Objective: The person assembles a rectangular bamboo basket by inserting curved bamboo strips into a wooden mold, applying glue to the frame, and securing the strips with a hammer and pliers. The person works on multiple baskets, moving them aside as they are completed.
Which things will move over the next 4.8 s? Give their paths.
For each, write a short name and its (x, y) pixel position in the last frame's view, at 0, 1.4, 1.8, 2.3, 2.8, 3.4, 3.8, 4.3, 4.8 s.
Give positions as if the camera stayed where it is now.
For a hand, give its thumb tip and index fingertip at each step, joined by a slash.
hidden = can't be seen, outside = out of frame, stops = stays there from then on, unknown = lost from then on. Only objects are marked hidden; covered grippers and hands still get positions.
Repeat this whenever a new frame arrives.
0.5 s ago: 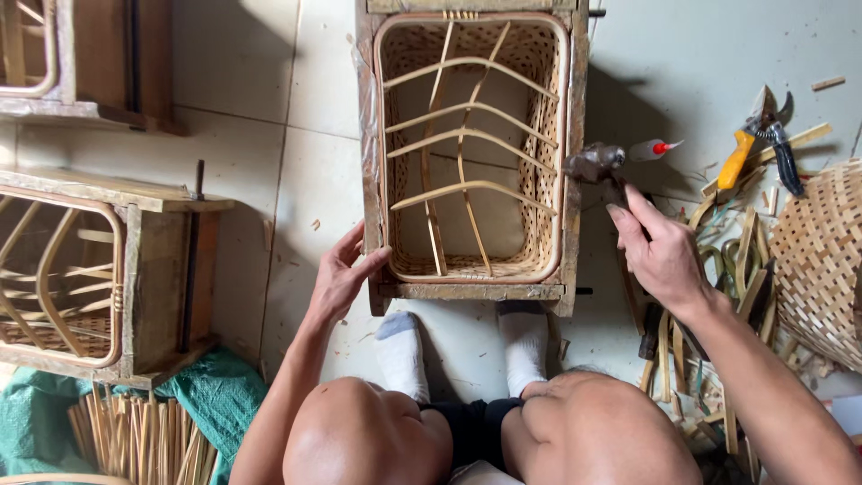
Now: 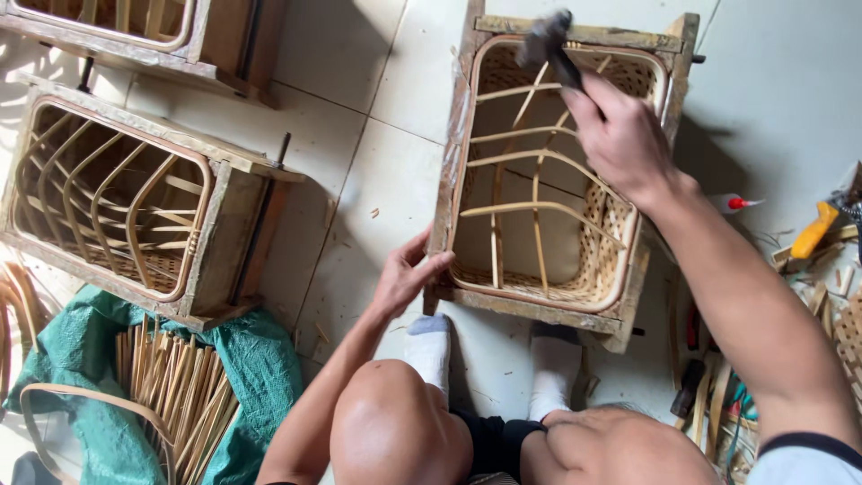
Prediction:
wooden mold with bamboo basket: (559, 175) (559, 166) (550, 173) (531, 172) (490, 129) (503, 152) (484, 173) (486, 173) (495, 167)
dark metal hammer: (558, 59) (651, 365) (629, 387) (611, 353) stops
red-handled pliers: (692, 323) (692, 323) (692, 323) (692, 323) (729, 277) (679, 207) (517, 124) (490, 126) (499, 120)
left hand: (450, 256)/(440, 219) (503, 317)/(515, 279) (479, 51)/outside (509, 50)/(464, 46) (388, 195)/(353, 217) (467, 56)/(448, 32) (462, 91)/(446, 78) (458, 106)/(448, 85) (464, 101)/(456, 79)
right hand: (575, 95)/(572, 96) (650, 414)/(656, 412) (629, 416)/(640, 412) (676, 344)/(701, 330) (699, 307)/(725, 308) (682, 265)/(665, 222) (536, 155)/(520, 144) (514, 160)/(508, 153) (517, 157)/(509, 144)

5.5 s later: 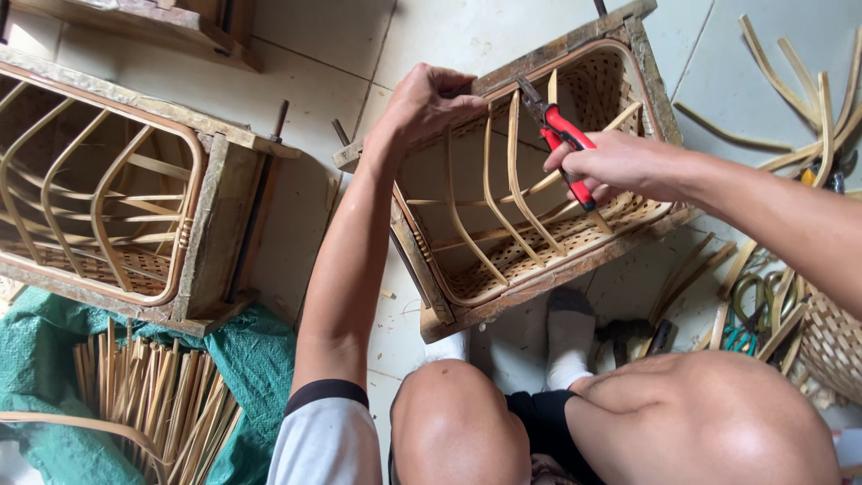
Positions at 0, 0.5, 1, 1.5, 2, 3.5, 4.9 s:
wooden mold with bamboo basket: (519, 175) (510, 188) (507, 189) (512, 192) (515, 192) (526, 192) (506, 190)
red-handled pliers: (559, 132) (468, 181) (466, 181) (592, 130) (598, 126) (614, 131) (636, 340)
left hand: (482, 107)/(471, 80) (392, 159)/(382, 137) (393, 159)/(384, 140) (507, 94)/(496, 75) (512, 98)/(498, 76) (394, 268)/(368, 243) (446, 332)/(477, 305)
right hand: (568, 172)/(554, 175) (487, 210)/(475, 206) (489, 214)/(481, 215) (603, 177)/(580, 151) (602, 163)/(585, 164) (597, 155)/(603, 173) (611, 357)/(617, 344)

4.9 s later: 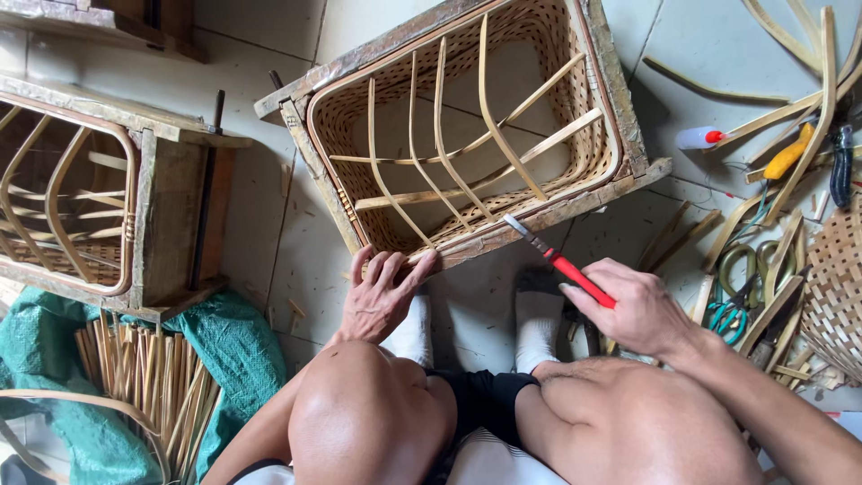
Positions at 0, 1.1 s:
red-handled pliers: (563, 265) (599, 278)
right hand: (571, 295)/(579, 282) (591, 302)/(605, 305)

